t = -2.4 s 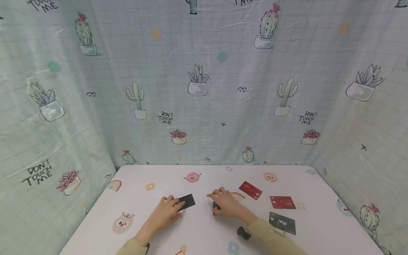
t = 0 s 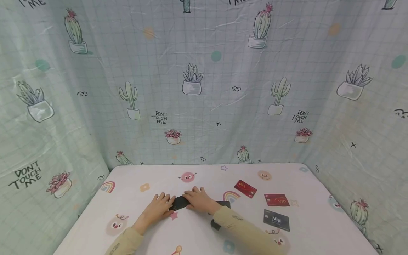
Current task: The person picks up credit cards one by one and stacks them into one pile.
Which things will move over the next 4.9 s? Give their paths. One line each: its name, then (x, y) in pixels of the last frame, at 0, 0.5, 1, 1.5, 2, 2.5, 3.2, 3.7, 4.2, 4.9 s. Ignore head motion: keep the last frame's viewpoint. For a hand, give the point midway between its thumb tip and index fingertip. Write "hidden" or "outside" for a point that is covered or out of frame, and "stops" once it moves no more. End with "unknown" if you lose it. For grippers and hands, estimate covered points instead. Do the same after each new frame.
plain black card: (179, 203) (179, 204) (180, 205) (180, 205) (180, 205) (182, 207) (186, 208) (191, 208) (199, 211) (207, 210)
left hand: (173, 206) (172, 205) (173, 206) (173, 207) (174, 208) (174, 211) (177, 210) (183, 211) (190, 214) (198, 214)
right hand: (182, 202) (181, 203) (182, 204) (182, 205) (183, 204) (185, 207) (188, 208) (194, 208) (203, 211) (213, 211)

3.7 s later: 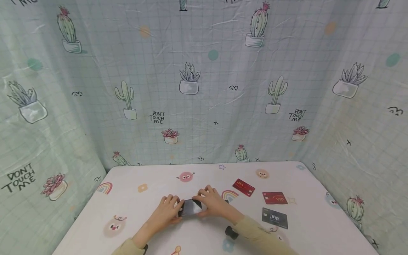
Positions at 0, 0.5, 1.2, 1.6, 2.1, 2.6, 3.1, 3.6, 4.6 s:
plain black card: (190, 208) (198, 210) (206, 210) (209, 208) (215, 207) (216, 206) stops
left hand: (181, 211) (188, 214) (196, 214) (199, 212) (205, 210) (207, 210) stops
right hand: (193, 208) (202, 211) (212, 211) (215, 209) (220, 207) (222, 206) stops

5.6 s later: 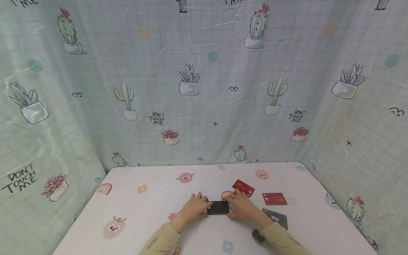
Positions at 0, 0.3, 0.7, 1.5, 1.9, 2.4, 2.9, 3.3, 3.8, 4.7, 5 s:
left hand: (209, 210) (209, 210) (209, 210) (211, 209) (216, 203) (227, 196) (234, 193) stops
right hand: (224, 208) (224, 208) (224, 209) (228, 209) (236, 206) (248, 200) (255, 193) (253, 193) (248, 193) stops

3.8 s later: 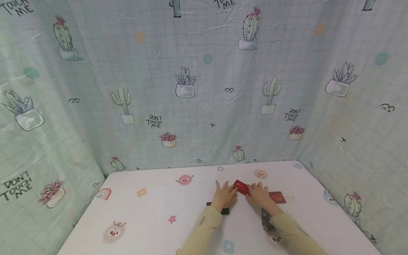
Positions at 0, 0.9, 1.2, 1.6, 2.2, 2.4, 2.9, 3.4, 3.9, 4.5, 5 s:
red VIP card: (242, 188) (241, 190) (241, 191) (242, 192) (241, 191) (240, 192) (240, 193) (239, 194) (235, 194) (230, 195) (225, 199)
left hand: (236, 194) (235, 195) (235, 195) (235, 192) (234, 192) (234, 192) (234, 191) (233, 194) (230, 194) (223, 196) (219, 200)
right hand: (247, 193) (245, 194) (244, 193) (245, 193) (244, 192) (244, 192) (242, 193) (239, 195) (235, 195) (230, 197) (226, 201)

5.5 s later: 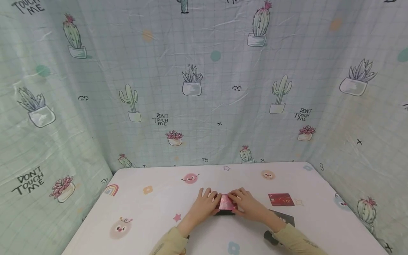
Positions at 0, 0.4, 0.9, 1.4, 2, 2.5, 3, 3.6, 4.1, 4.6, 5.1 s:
left hand: (219, 203) (216, 206) (215, 209) (216, 210) stops
right hand: (228, 205) (227, 206) (227, 209) (228, 210) (227, 211) (227, 211) (227, 211) (227, 212) (227, 212) (228, 211) (234, 212)

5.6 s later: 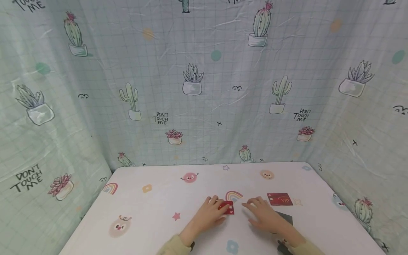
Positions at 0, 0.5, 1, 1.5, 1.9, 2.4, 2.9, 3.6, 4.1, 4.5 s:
left hand: (226, 214) (235, 215) (247, 217) (264, 219) (269, 221) (272, 220) (275, 223) stops
right hand: (244, 214) (252, 217) (264, 220) (278, 224) (285, 226) stops

